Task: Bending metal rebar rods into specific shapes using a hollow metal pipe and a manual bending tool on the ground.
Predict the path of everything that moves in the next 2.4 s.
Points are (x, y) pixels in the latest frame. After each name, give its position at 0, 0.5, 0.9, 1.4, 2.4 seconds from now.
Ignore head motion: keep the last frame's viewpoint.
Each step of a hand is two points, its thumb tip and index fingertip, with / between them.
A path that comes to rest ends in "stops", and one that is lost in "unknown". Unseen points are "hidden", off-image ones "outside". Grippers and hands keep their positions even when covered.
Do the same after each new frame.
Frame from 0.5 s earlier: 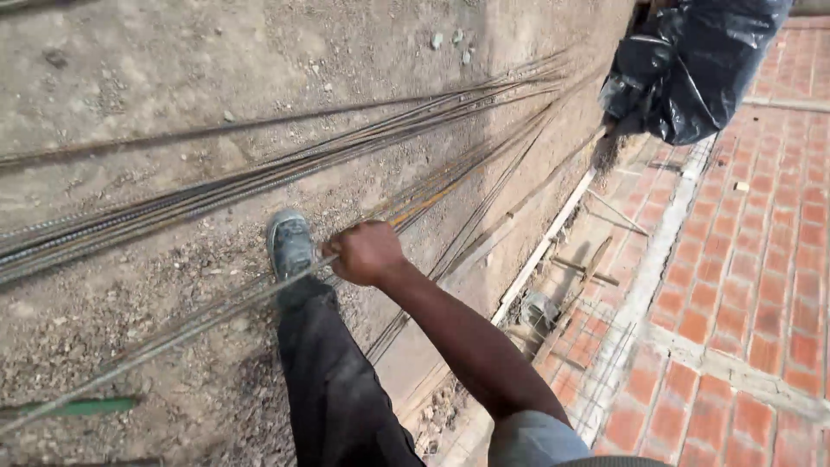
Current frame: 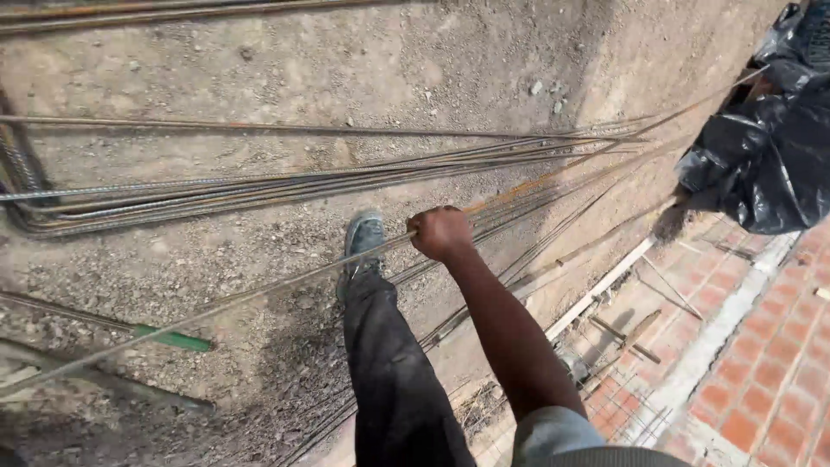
long rebar rod with L-shaped bent end: (444, 223) (353, 170) (254, 182) stops
straight thin rebar rod: hidden (409, 238) (409, 238) (399, 255) (404, 237)
left hand: (69, 283)/(81, 292) outside (50, 350)/(29, 326) (223, 313)/(217, 298) (214, 250)/(200, 253)
right hand: (417, 235)/(416, 233) (369, 190)/(381, 162) (344, 327)/(351, 323) (299, 309)/(299, 306) (391, 241)/(391, 248)

